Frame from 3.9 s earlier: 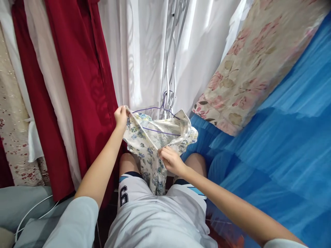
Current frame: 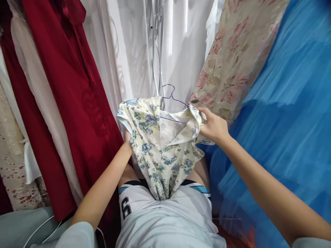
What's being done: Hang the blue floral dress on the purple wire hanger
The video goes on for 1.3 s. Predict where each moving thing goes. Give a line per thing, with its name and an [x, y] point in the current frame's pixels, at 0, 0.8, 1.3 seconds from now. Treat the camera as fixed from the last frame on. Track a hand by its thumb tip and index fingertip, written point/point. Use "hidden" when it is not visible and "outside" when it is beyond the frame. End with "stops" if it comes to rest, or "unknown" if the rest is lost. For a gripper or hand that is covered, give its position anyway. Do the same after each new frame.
blue floral dress: [160, 146] [163, 157] [163, 155]
purple wire hanger: [168, 110] [165, 124] [165, 124]
left hand: [135, 122]/[144, 127] [141, 167]/[138, 159] [145, 177]/[146, 172]
right hand: [192, 123]/[196, 111] [195, 135]/[192, 116] [160, 182]/[164, 190]

